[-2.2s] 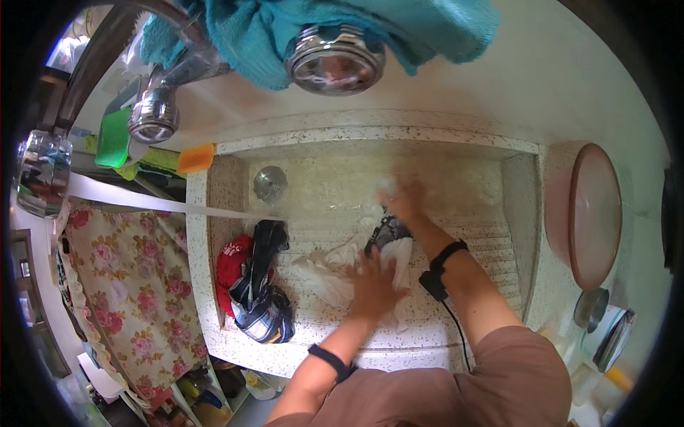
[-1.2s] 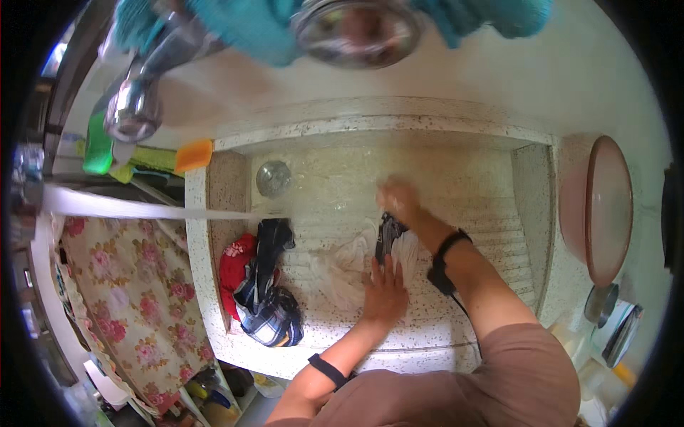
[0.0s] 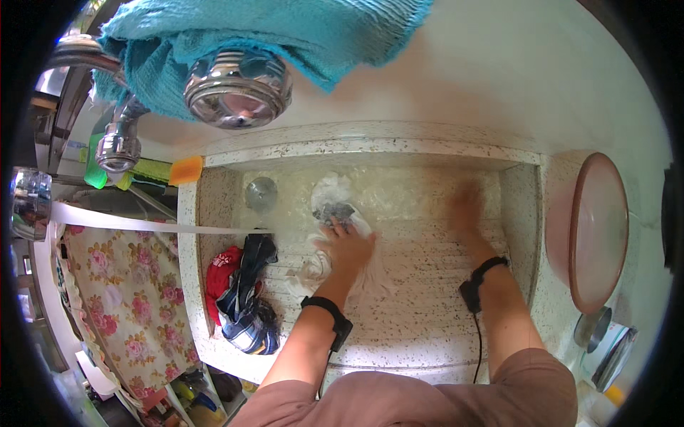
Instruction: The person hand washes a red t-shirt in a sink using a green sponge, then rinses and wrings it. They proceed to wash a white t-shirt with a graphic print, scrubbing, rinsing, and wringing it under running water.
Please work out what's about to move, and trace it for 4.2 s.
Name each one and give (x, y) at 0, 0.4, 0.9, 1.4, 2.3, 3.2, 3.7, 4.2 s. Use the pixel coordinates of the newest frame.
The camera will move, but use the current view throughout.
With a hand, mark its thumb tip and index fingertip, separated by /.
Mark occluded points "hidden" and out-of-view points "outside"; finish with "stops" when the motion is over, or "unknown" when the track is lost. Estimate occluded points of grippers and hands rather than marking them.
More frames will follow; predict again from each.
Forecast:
white t-shirt with graphic print: (336, 230) (362, 266) (362, 262) (342, 282) (383, 263) (384, 308) (384, 316) (384, 316)
left hand: (371, 234)/(347, 221) (394, 314)/(389, 286) (394, 309)/(387, 282) (396, 302)/(380, 275) (375, 242)/(372, 234) (383, 279)/(382, 276) (383, 282)/(385, 280) (379, 287)/(379, 289)
right hand: (441, 194)/(454, 178) (377, 228)/(372, 209) (388, 213)/(394, 203) (374, 286)/(371, 269) (387, 241)/(388, 234) (383, 283)/(387, 280) (385, 283)/(388, 282) (386, 299)/(386, 295)

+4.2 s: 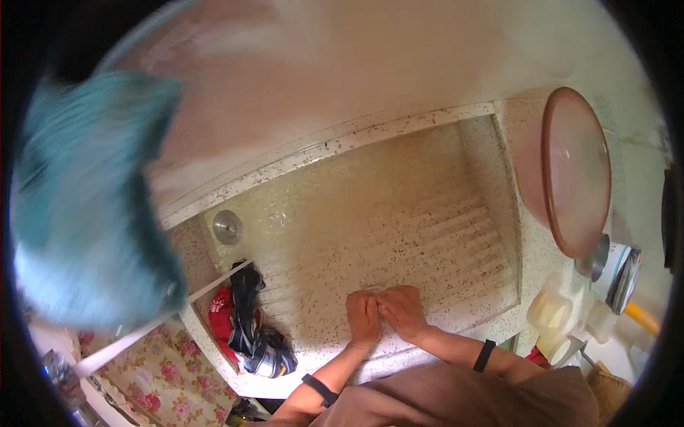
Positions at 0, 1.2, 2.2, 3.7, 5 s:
white t-shirt with graphic print: (379, 304) (375, 260) (374, 260) (382, 269) (394, 265)
left hand: (366, 279)/(367, 280) (370, 252)/(365, 250) (371, 236)/(366, 243) (374, 248)/(371, 247) (386, 261)/(377, 254)
right hand: (376, 289)/(375, 283) (372, 258)/(372, 252) (370, 263)/(366, 245) (376, 241)/(375, 244) (280, 258)/(279, 217)

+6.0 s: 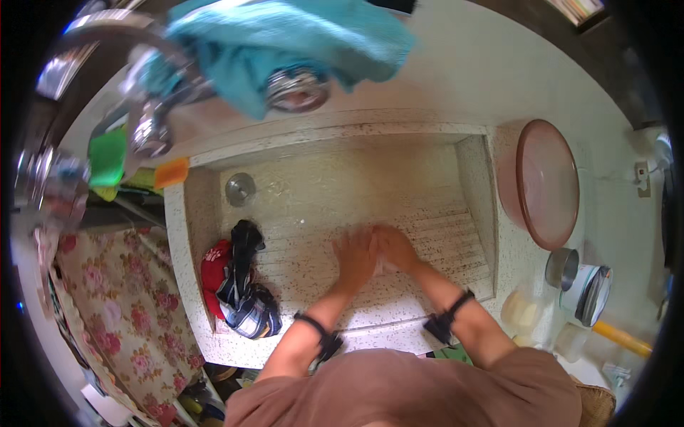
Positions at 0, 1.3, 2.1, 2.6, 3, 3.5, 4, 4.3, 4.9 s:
white t-shirt with graphic print: (377, 256) (353, 187) (364, 202) (385, 206) (355, 211) (356, 203) (360, 208) (359, 220) (419, 220)
left hand: (372, 241)/(366, 229) (315, 208)/(317, 188) (281, 227)/(284, 217) (292, 232)/(314, 218) (330, 268)/(328, 260) (335, 230)/(335, 235) (319, 245)/(320, 240) (310, 268)/(326, 251) (205, 231)/(233, 206)
right hand: (378, 251)/(377, 245) (373, 190)/(358, 178) (440, 206)/(431, 200) (463, 197)/(461, 179) (427, 224)/(422, 219) (423, 219)/(418, 210) (435, 227)/(432, 208) (425, 254)/(420, 240) (570, 185)/(573, 149)

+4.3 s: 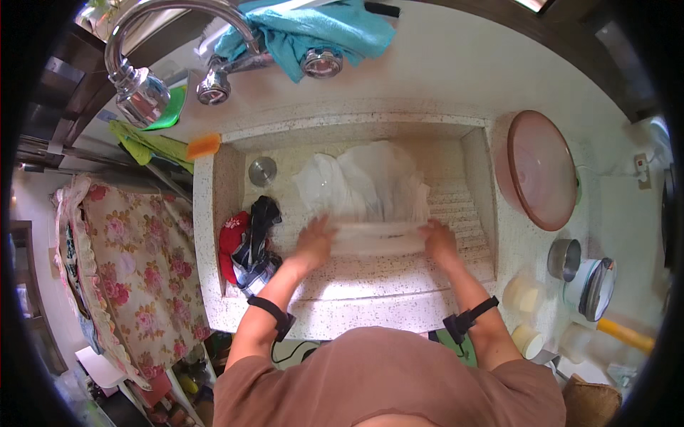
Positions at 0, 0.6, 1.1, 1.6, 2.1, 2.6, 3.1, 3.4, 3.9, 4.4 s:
white t-shirt with graphic print: (369, 200) (399, 139) (369, 182) (370, 163) (364, 162) (365, 166) (362, 182) (367, 180) (376, 135) (369, 174)
left hand: (321, 239)/(337, 226) (250, 142)/(274, 125) (352, 198)/(355, 187) (344, 169)/(345, 159) (331, 184)/(333, 179) (324, 191)/(322, 185) (311, 225)/(309, 207) (297, 206)/(296, 192) (238, 135)/(235, 125) (346, 204)/(354, 186)
right hand: (429, 236)/(424, 224) (537, 136)/(527, 99) (388, 197)/(382, 190) (398, 171)/(389, 161) (396, 176)/(393, 169) (403, 188)/(402, 183) (421, 210)/(424, 204) (439, 190)/(438, 185) (517, 112)/(520, 103) (384, 196)/(376, 182)

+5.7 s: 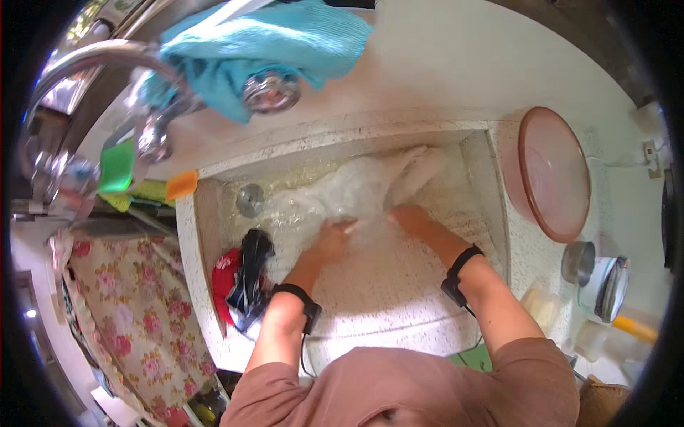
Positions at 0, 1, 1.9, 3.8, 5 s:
white t-shirt with graphic print: (358, 190) (364, 203) (366, 176) (382, 249) (370, 254)
left hand: (350, 244)/(353, 229) (250, 204)/(262, 185) (352, 206)/(359, 189) (62, 199)/(100, 158) (368, 238)/(364, 237)
right hand: (390, 223)/(392, 221) (476, 143)/(484, 126) (388, 190)/(387, 179) unknown

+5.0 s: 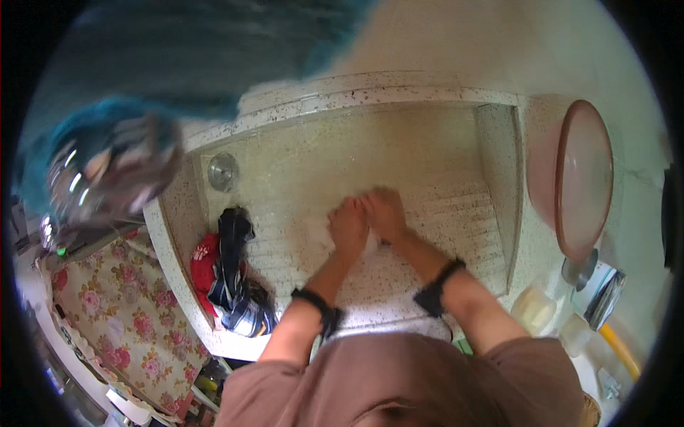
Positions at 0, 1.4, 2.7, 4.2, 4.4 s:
white t-shirt with graphic print: (361, 230) (367, 234) (371, 243) (379, 273) (371, 233)
left hand: (360, 211)/(355, 208) (358, 216)/(363, 215) (364, 231)/(364, 233) (377, 270)/(375, 264) (363, 212)/(361, 205)
right hand: (365, 211)/(362, 201) (366, 222)/(364, 209) (368, 248)/(370, 244) (374, 283)/(371, 269) (369, 216)/(371, 214)

